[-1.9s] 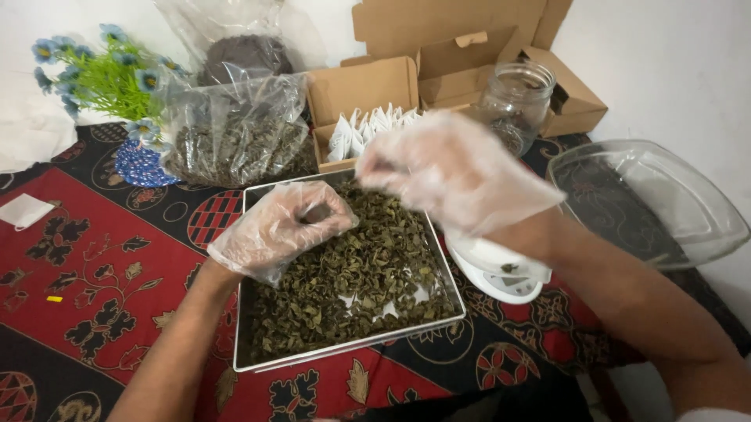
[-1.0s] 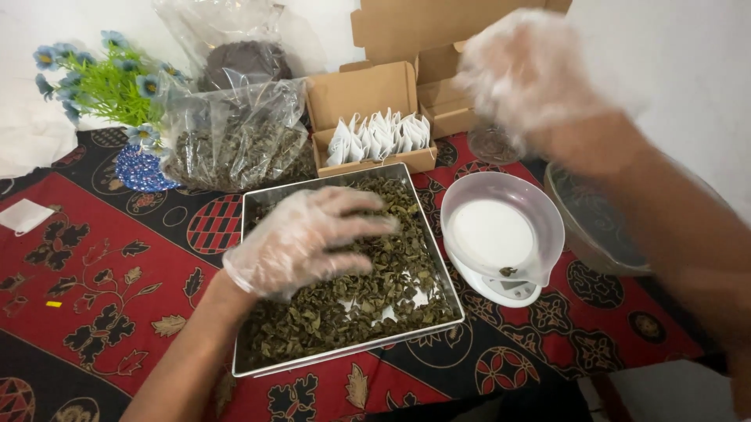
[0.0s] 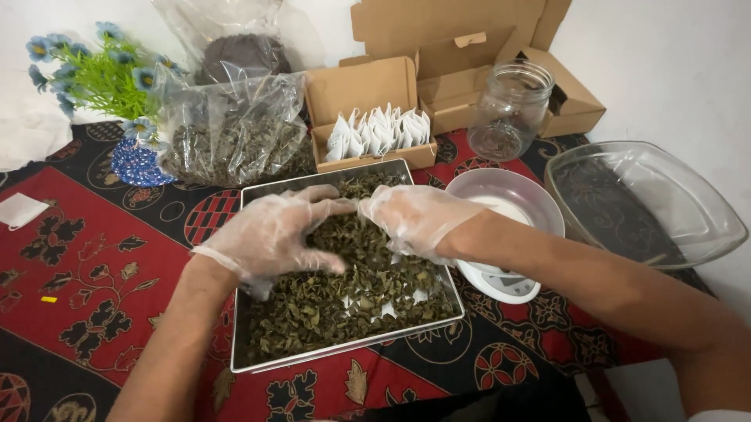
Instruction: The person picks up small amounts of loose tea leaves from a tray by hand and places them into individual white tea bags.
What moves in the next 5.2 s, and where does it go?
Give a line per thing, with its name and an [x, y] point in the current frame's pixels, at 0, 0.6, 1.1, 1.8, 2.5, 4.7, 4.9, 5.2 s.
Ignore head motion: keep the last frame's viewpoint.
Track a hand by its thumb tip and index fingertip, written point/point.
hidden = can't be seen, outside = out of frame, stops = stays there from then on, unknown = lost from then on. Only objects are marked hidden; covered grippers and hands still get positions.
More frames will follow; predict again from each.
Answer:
left hand: [351, 266]/[352, 212] [319, 194]/[335, 172] [321, 202]/[347, 177] [351, 254]/[347, 244] [353, 230]/[354, 231] [390, 263]/[399, 236] [376, 241]/[369, 243] [392, 199]/[397, 187]
right hand: [397, 241]/[399, 223] [389, 228]/[392, 220] [378, 205]/[385, 219] [421, 189]/[407, 200] [382, 206]/[372, 207] [430, 173]/[425, 159] [506, 172]/[482, 153] [463, 176]/[426, 139]

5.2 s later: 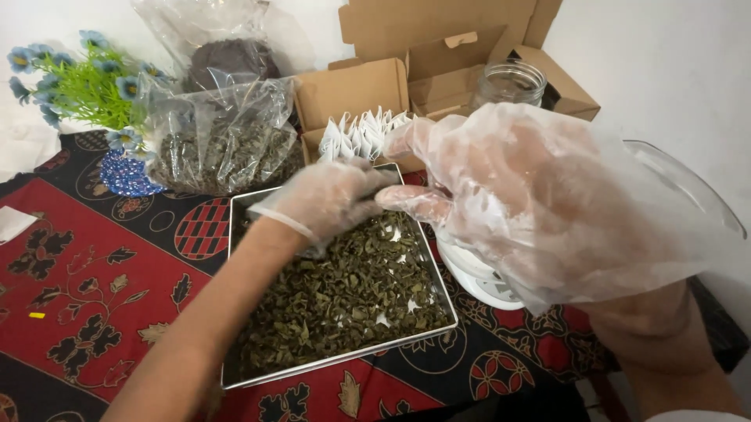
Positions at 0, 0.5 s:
left hand: [380, 208]/[386, 196] [331, 223]/[342, 232]
right hand: [444, 192]/[405, 154] [435, 187]/[420, 123]

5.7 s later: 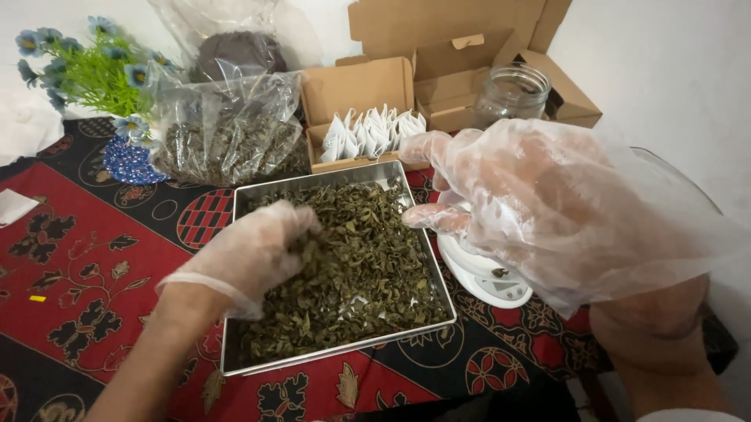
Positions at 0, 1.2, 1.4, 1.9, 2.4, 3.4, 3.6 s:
left hand: [304, 269]/[322, 240] [318, 273]/[343, 261] [309, 270]/[342, 264] [325, 282]/[341, 258] [358, 244]/[362, 244] [361, 231]/[362, 224] [360, 247]/[361, 225]
right hand: [426, 199]/[419, 145] [540, 182]/[478, 156] [527, 190]/[475, 165] [550, 193]/[492, 166] [442, 223]/[400, 193] [472, 207]/[424, 154] [461, 211]/[422, 154]

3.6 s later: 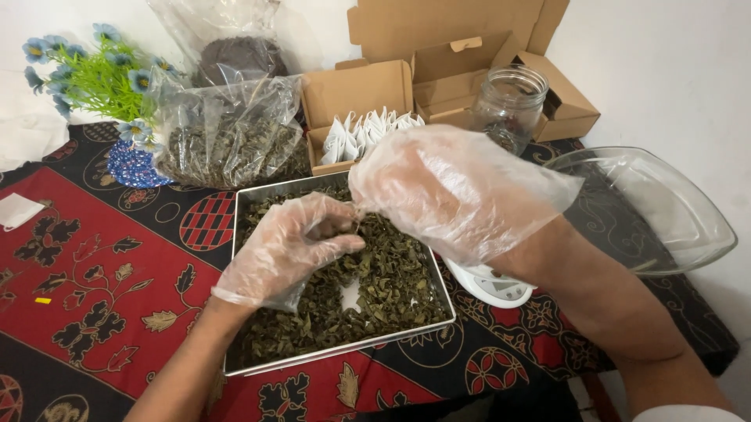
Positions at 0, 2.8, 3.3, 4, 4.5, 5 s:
white tea bag with string: [18, 211] hidden hidden [442, 168] [373, 198] [384, 185]
right hand: [456, 208]/[417, 152] [514, 255]/[453, 188] [522, 177]/[431, 202] [438, 206]/[429, 162] [396, 209]/[383, 214] [424, 196]/[389, 163]

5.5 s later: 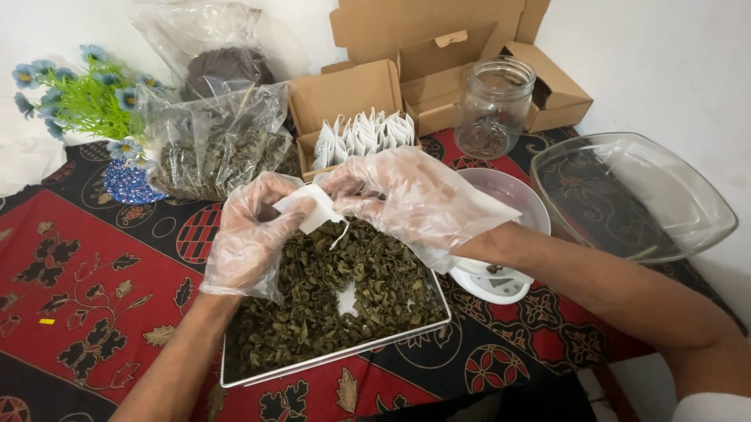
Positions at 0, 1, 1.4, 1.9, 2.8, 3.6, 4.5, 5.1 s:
white tea bag with string: [312, 206] [312, 214] [311, 215] [310, 216] [310, 216] [311, 216] [321, 217] [327, 225]
left hand: [310, 204]/[303, 202] [316, 218]/[312, 215] [332, 220]/[320, 213] [333, 219]/[319, 213] [329, 220]/[312, 218] [330, 221]/[313, 218] [326, 222]/[317, 216] [327, 227]/[323, 218]
right hand: [339, 201]/[323, 187] [342, 209]/[325, 210] [333, 218]/[321, 208] [330, 219]/[319, 209] [322, 223]/[312, 210] [327, 220]/[313, 207] [340, 202]/[332, 197] [333, 221]/[329, 212]

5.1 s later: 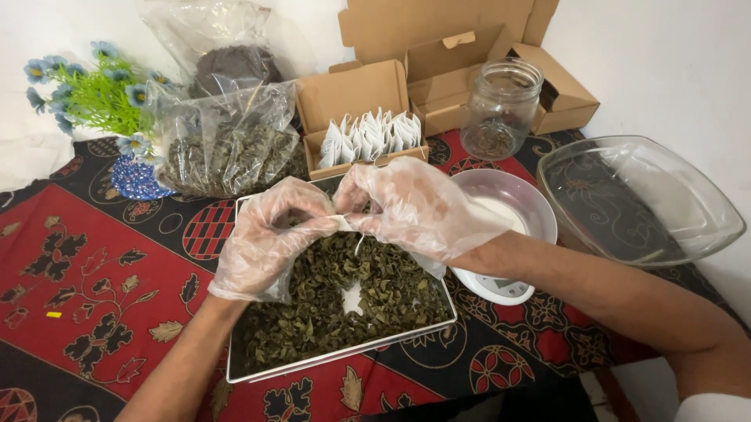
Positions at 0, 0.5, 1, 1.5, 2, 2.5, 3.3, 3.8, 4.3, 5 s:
white tea bag with string: [337, 222] [327, 223] [329, 221] [334, 203] [336, 195] [308, 179] [321, 190] [339, 216] [340, 225] [316, 190]
pinch of dried tea leaves: hidden hidden hidden hidden hidden hidden [350, 243] [346, 197] [333, 188] [317, 178]
left hand: [337, 223]/[332, 214] [329, 205]/[321, 203] [327, 208]/[323, 205] [319, 203]/[314, 183] [330, 208]/[322, 202] [306, 181]/[304, 180] [318, 189]/[309, 190] [332, 215]/[330, 214] [335, 222]/[332, 219] [312, 196]/[308, 190]
right hand: [343, 218]/[339, 208] [345, 207]/[338, 202] [344, 202]/[333, 199] [360, 197]/[344, 191] [364, 190]/[345, 183] [357, 195]/[330, 194] [361, 216]/[346, 241] [360, 195]/[340, 190] [386, 184]/[365, 180] [390, 222]/[375, 228]

